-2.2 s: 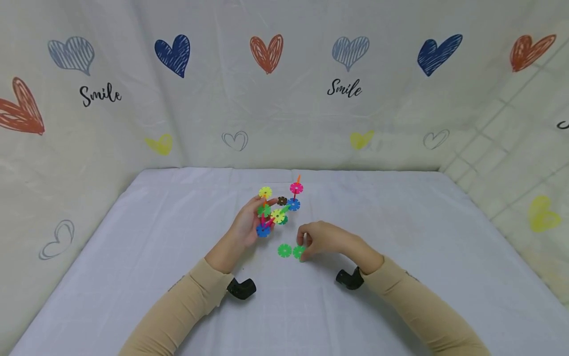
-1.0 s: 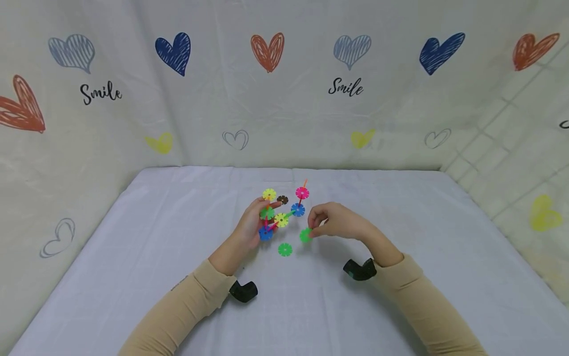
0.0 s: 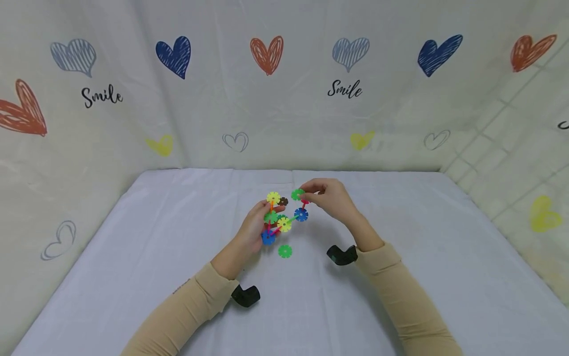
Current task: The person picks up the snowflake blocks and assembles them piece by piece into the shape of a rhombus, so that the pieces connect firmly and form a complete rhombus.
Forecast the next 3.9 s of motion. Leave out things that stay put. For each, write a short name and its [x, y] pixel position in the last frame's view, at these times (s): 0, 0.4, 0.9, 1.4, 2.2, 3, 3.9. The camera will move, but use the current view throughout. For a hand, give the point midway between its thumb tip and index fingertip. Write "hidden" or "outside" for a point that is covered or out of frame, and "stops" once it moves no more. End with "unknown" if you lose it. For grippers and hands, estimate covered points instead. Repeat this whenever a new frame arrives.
multicolored snowflake block assembly: [284, 220] [285, 219] [285, 221] [288, 225] [287, 227] stops
light green snowflake block: [298, 195] [291, 194] [290, 195] [291, 198] [288, 203] [288, 208] [287, 202]
left hand: [278, 201] [281, 202] [285, 204] [288, 205] [292, 210] [294, 214] [290, 210]
right hand: [307, 195] [301, 194] [300, 195] [301, 198] [299, 202] [300, 208] [301, 200]

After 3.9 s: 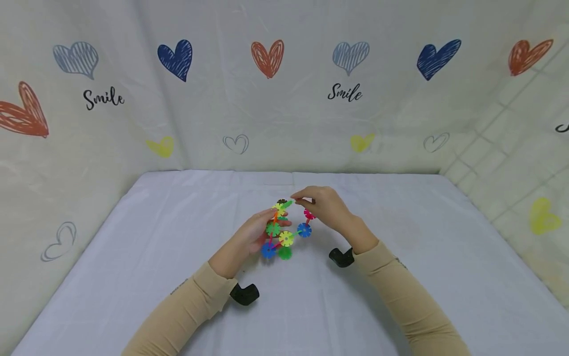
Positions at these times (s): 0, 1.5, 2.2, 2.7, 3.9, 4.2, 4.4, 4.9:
multicolored snowflake block assembly: [284, 230] [278, 214] [278, 216] [279, 217] [284, 223] [288, 225] stops
light green snowflake block: [287, 204] [267, 189] [269, 192] [271, 193] [281, 195] [284, 198] stops
light green snowflake block: [284, 253] [284, 253] [285, 252] [285, 250] [309, 199] [303, 192] [300, 192] [296, 195]
left hand: [290, 212] [270, 197] [271, 200] [272, 200] [281, 203] [287, 205] stops
right hand: [302, 202] [296, 252] [291, 254] [291, 253] [315, 199] [310, 191] [308, 190] [303, 192]

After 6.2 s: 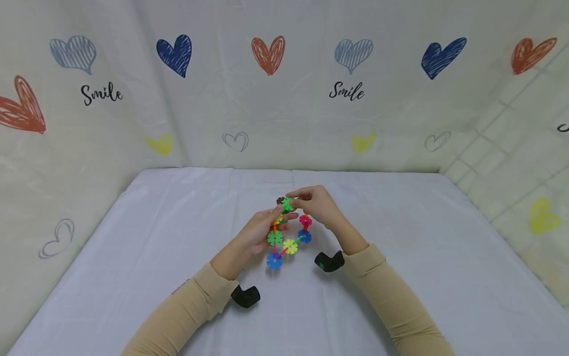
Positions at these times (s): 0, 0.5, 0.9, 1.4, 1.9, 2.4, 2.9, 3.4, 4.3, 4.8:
multicolored snowflake block assembly: [288, 238] [286, 233] [286, 232] [283, 229] [267, 219] [255, 207] [256, 208] [256, 209] [272, 223] [281, 232]
light green snowflake block: [288, 205] [285, 198] [286, 196] [283, 197] [263, 186] [246, 177] [247, 178] [247, 178] [269, 190] [281, 199]
dark green snowflake block: hidden [282, 219] [282, 219] [282, 219] [282, 219] [282, 219] [281, 218] [282, 219] [308, 197] [307, 194]
left hand: [296, 208] [292, 204] [293, 202] [290, 201] [268, 189] [251, 180] [252, 181] [252, 180] [275, 194] [287, 203]
right hand: [295, 200] [292, 194] [295, 192] [294, 191] [309, 189] [297, 211] [290, 220] [292, 220] [318, 195] [317, 192]

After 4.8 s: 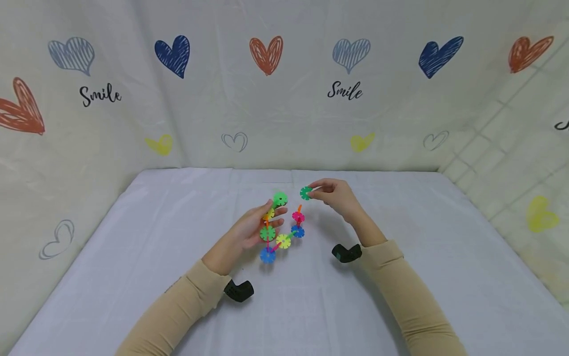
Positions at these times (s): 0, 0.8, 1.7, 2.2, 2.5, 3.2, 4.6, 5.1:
multicolored snowflake block assembly: [280, 231] [280, 237] [281, 244] [281, 247] [280, 248] [281, 241] [265, 227] [262, 225]
light green snowflake block: [280, 199] [286, 204] [286, 211] [284, 214] [283, 215] [282, 210] [259, 197] [254, 196]
dark green snowflake block: [306, 193] [298, 198] [296, 206] [292, 208] [291, 209] [290, 203] [265, 188] [258, 186]
left hand: [286, 203] [290, 208] [294, 209] [287, 214] [286, 214] [290, 207] [266, 193] [263, 189]
right hand: [316, 191] [310, 198] [308, 205] [304, 207] [302, 209] [301, 201] [296, 199] [288, 202]

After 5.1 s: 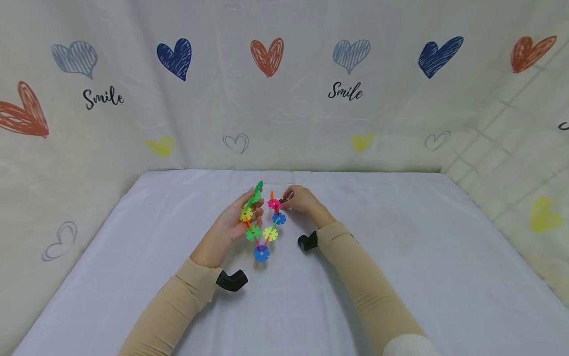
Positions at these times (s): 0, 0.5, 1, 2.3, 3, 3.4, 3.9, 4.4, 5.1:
multicolored snowflake block assembly: [263, 225] [269, 231] [278, 237] [284, 237] stops
light green snowflake block: [255, 197] [261, 202] [272, 207] [279, 208] [279, 208] [281, 208] stops
dark green snowflake block: [259, 187] [266, 191] [276, 196] [283, 197] [284, 197] [285, 197] [285, 198] stops
brown snowflake block: [283, 202] [291, 199] [301, 196] [291, 190] [289, 189] [289, 188] [290, 189] stops
left hand: [264, 190] [274, 195] [284, 199] [290, 199] [290, 199] [292, 199] stops
right hand: [289, 203] [298, 199] [307, 193] [296, 185] [298, 186] [298, 185] [298, 186] stops

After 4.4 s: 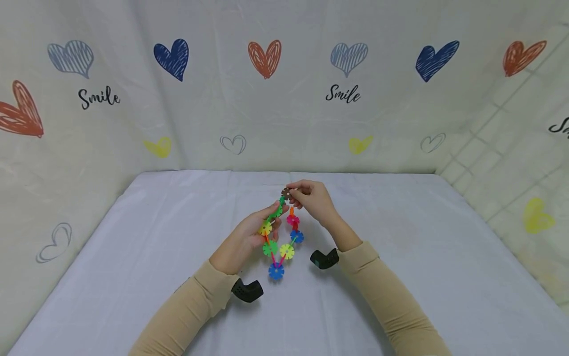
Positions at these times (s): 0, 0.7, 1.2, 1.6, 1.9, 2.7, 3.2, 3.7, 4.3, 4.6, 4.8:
dark green snowflake block: [283, 202] [285, 202] [285, 200] [283, 196] [281, 195] [278, 194] [277, 197] [273, 201] [269, 205] stops
brown snowflake block: [287, 194] [289, 195] [289, 195] [287, 189] [285, 187] [281, 186] [279, 189] [276, 193] [271, 196] stops
left hand: [289, 203] [292, 203] [293, 202] [290, 198] [289, 197] [285, 194] [285, 198] [279, 197] stops
right hand: [296, 190] [298, 191] [297, 190] [302, 186] [307, 197] [299, 205] [294, 205] [292, 206] [289, 210] stops

